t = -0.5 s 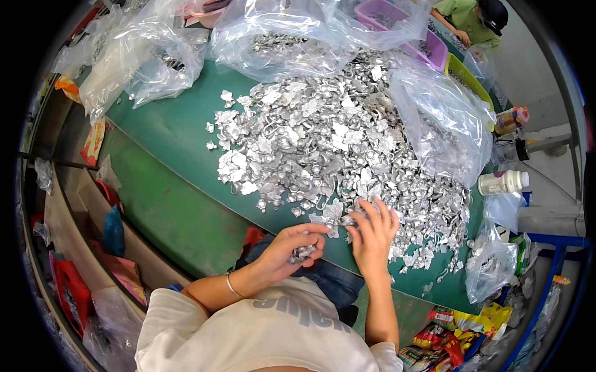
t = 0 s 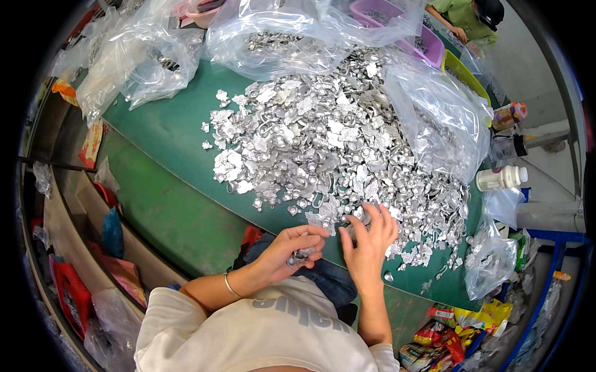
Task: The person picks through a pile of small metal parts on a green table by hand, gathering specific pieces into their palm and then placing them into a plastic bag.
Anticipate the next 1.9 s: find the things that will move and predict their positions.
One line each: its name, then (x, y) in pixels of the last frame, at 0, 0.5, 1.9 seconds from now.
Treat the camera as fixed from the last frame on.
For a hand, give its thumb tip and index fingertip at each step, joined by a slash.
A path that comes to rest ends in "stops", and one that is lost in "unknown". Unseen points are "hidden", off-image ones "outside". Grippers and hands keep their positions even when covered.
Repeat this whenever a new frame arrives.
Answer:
handful of small silver metal parts: (300, 256) (298, 264) (267, 238)
left hand: (317, 237)/(326, 234) (316, 250)/(325, 251) (268, 215)/(281, 215)
right hand: (348, 229)/(355, 219) (338, 229)/(339, 218) (290, 186)/(288, 160)

